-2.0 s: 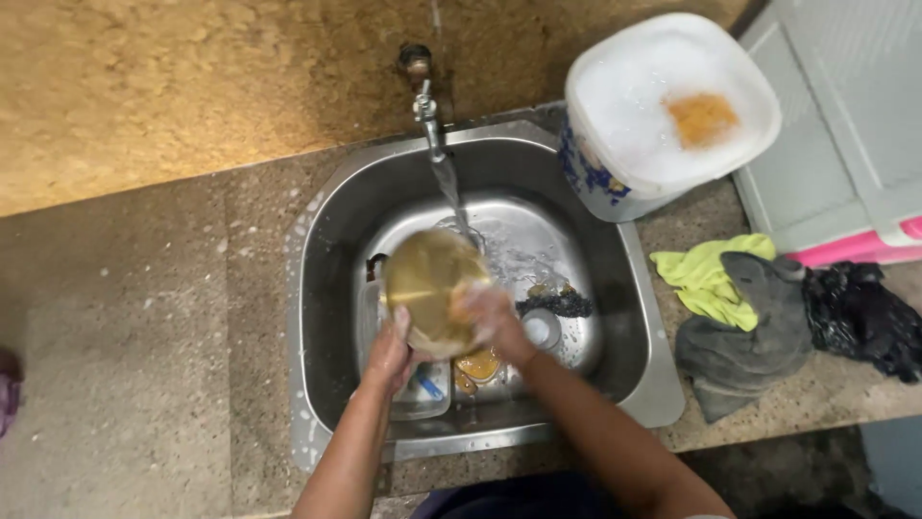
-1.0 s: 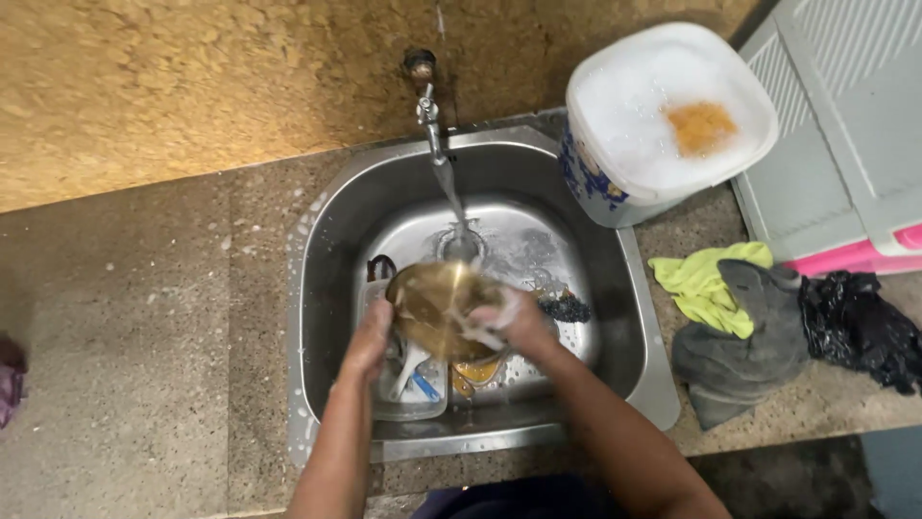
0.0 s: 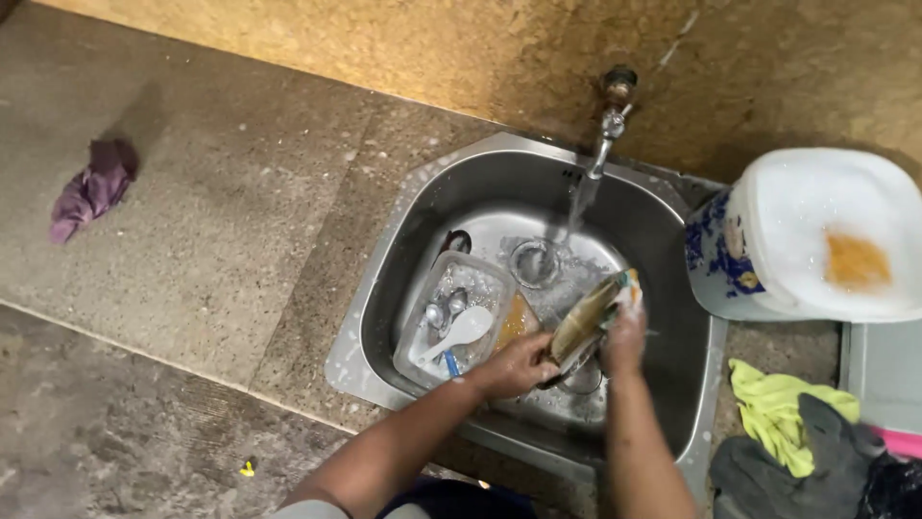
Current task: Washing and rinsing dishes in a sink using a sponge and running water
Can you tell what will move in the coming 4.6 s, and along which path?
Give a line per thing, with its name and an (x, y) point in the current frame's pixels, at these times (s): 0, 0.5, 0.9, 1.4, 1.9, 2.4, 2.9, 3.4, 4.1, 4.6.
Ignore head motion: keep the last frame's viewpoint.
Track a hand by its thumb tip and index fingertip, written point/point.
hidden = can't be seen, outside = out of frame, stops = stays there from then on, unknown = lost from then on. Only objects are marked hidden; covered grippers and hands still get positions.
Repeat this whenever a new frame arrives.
round gold metal plate: (583, 323) (583, 334) (595, 303) (555, 245) (567, 242) (565, 253) (566, 242) (559, 248) (587, 251) (567, 242)
orange and green sponge: (628, 291) (611, 302) (712, 275) (883, 229) (869, 245) stops
left hand: (554, 381)/(566, 353) (589, 366)/(569, 363) (588, 326)/(590, 315) (518, 238)/(522, 243) (520, 226)/(531, 242) (520, 236)/(519, 235) (528, 240)/(526, 236) (513, 223)/(526, 244) (530, 231)/(545, 245) (515, 216)/(530, 230)
right hand: (622, 302)/(629, 283) (630, 304)/(632, 294) (581, 326)/(596, 318) (793, 251)/(812, 238) (536, 218)/(542, 209) (606, 199)/(607, 217) (560, 259)/(561, 236) (603, 234)/(612, 239) (546, 249)/(548, 214) (585, 291)/(566, 275)

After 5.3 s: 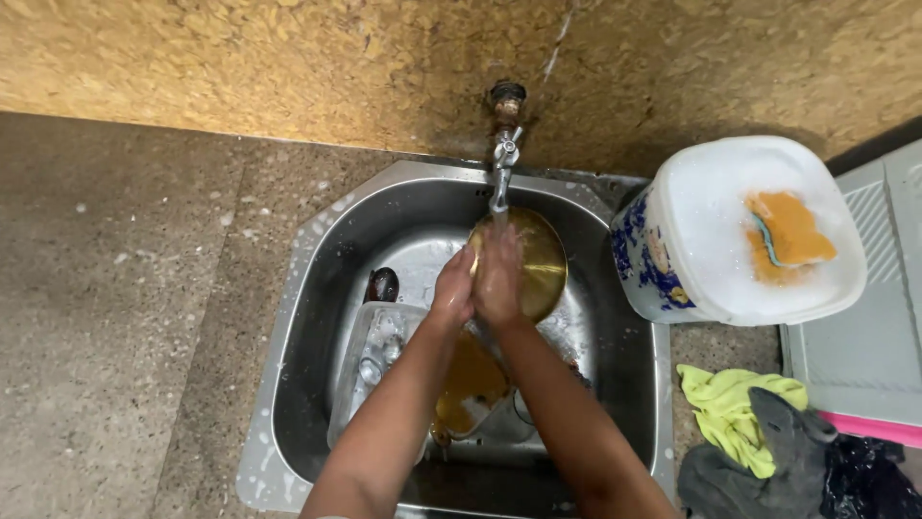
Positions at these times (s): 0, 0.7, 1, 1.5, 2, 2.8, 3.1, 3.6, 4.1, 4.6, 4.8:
round gold metal plate: (519, 265) (503, 263) (513, 260) (486, 254) (500, 273) hidden outside hidden hidden hidden hidden
bunch of utensils with white rice paddle: (380, 363) (380, 363) (380, 363) (380, 363) (380, 363) (380, 363) (380, 363) (416, 357) (413, 348) (499, 241) (497, 238)
left hand: (472, 244)/(473, 241) (468, 267)/(457, 245) (458, 248)/(468, 249) (437, 244)/(438, 236) (469, 265)/(479, 261) (432, 320)/(442, 311) (414, 320)/(425, 327) (407, 368)/(403, 365) (406, 373)/(403, 373) (510, 272)/(497, 257) (516, 265)/(500, 251)
right hand: (483, 255)/(490, 223) (503, 300)/(508, 282) (462, 290)/(455, 265) (483, 323)/(460, 297) (537, 284)/(541, 293) unknown

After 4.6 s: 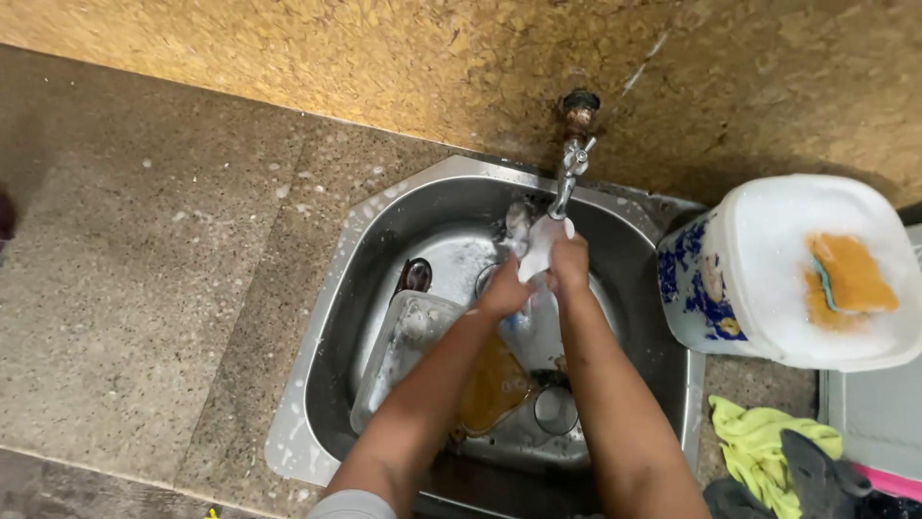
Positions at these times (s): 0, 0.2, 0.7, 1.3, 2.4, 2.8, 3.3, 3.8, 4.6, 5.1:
bunch of utensils with white rice paddle: (533, 252) (531, 249) (535, 255) (540, 259) (526, 259) (548, 275) (518, 274) (527, 253) (504, 222) (537, 263)
left hand: (542, 285)/(530, 268) (548, 279)/(532, 262) (544, 282)/(538, 275) (517, 268)/(515, 261) (538, 259)/(543, 280) (533, 277)/(527, 257) (532, 277)/(533, 290) (545, 251)/(546, 260) (527, 215)/(529, 228) (552, 287)/(555, 276)
right hand: (554, 223)/(543, 226) (540, 232)/(541, 222) (525, 233)/(524, 220) (548, 245)/(551, 228) (535, 245)/(539, 241) (533, 235)/(532, 236) (579, 216)/(551, 214) (543, 236)/(538, 238) (543, 257)/(534, 259) (548, 243)/(550, 234)

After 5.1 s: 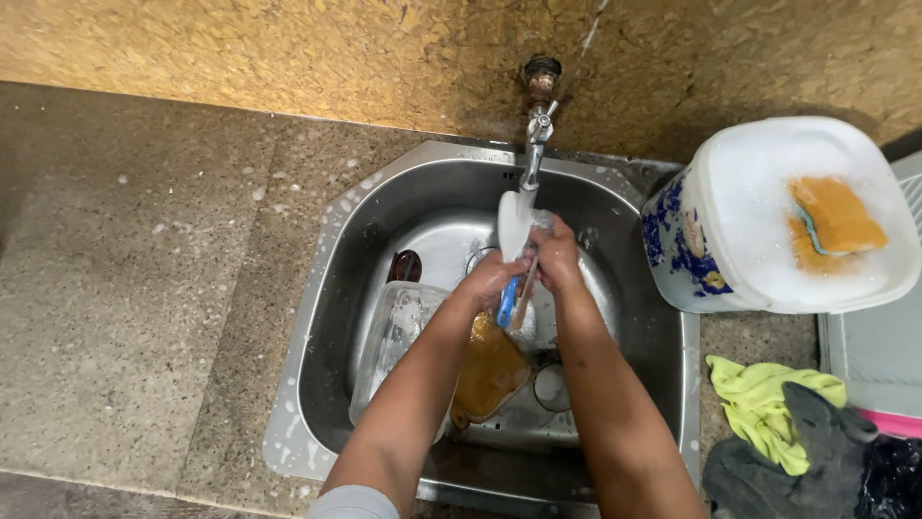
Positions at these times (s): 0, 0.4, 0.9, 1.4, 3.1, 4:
small clear drinking glass: (552, 388) (552, 388) (552, 388) (552, 388) (549, 380) (529, 252)
left hand: (537, 270)/(539, 260) (534, 272)/(509, 238) (544, 272)/(544, 246) (557, 249)/(549, 249) (544, 405)/(539, 379) (513, 228)/(521, 243)
right hand: (530, 227)/(531, 218) (515, 236)/(522, 210) (511, 223)/(521, 218) (530, 275)/(535, 266) outside (570, 244)/(554, 243)

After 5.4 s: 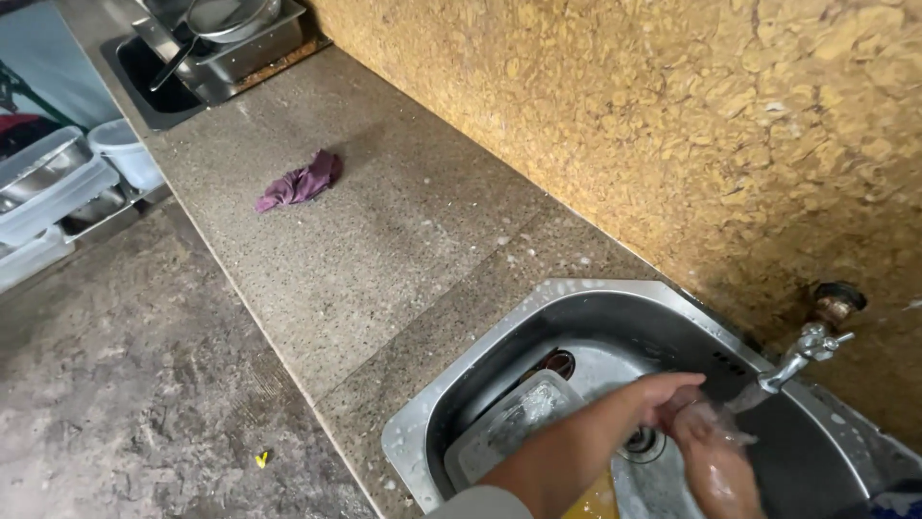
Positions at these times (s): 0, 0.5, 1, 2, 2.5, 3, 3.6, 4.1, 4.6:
small clear drinking glass: (700, 421) (703, 418) (705, 441) (681, 421) (674, 413) (686, 411) (676, 396) (708, 437) (752, 496)
left hand: (714, 378)/(708, 403) (693, 387)/(688, 386) (693, 408)/(704, 431) (700, 392)/(690, 387) (688, 375)/(676, 389) (701, 388)/(690, 371) (699, 377)/(682, 361) unknown
right hand: (693, 425)/(680, 422) (727, 417)/(717, 416) (695, 417)/(728, 418) (692, 416)/(690, 408) (648, 415)/(653, 406) (720, 404)/(695, 398) outside outside unknown

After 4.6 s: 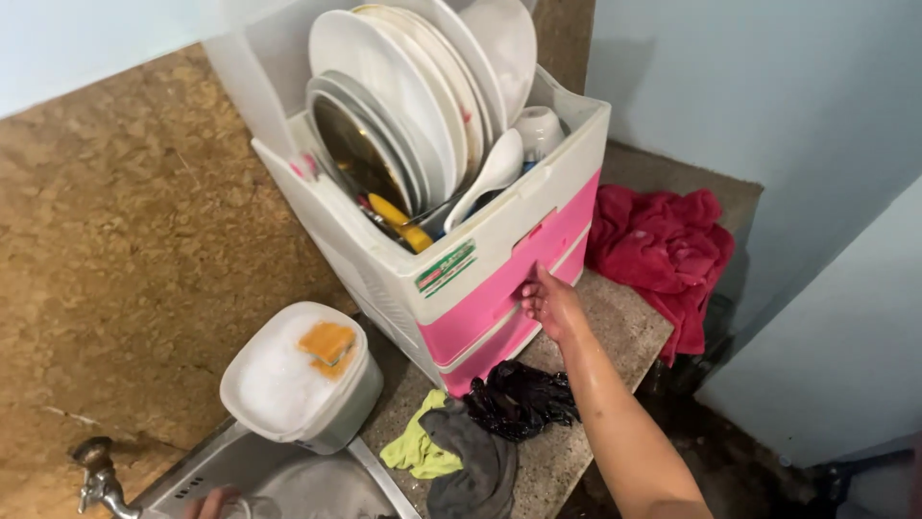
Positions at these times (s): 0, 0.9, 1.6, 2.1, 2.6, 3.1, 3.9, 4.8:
small clear drinking glass: (252, 509) (511, 303) (534, 303) hidden hidden hidden hidden hidden
pink-fronted plastic drawer: (516, 274) (583, 307) (587, 305) (492, 346) stops
left hand: (248, 512)/(246, 497) (533, 333)/(531, 278) (524, 312)/(546, 283) (416, 513)/(419, 493) outside outside outside outside
right hand: (538, 266)/(530, 278) (602, 301)/(604, 330) (592, 321)/(592, 325) (507, 276)/(501, 284) unknown

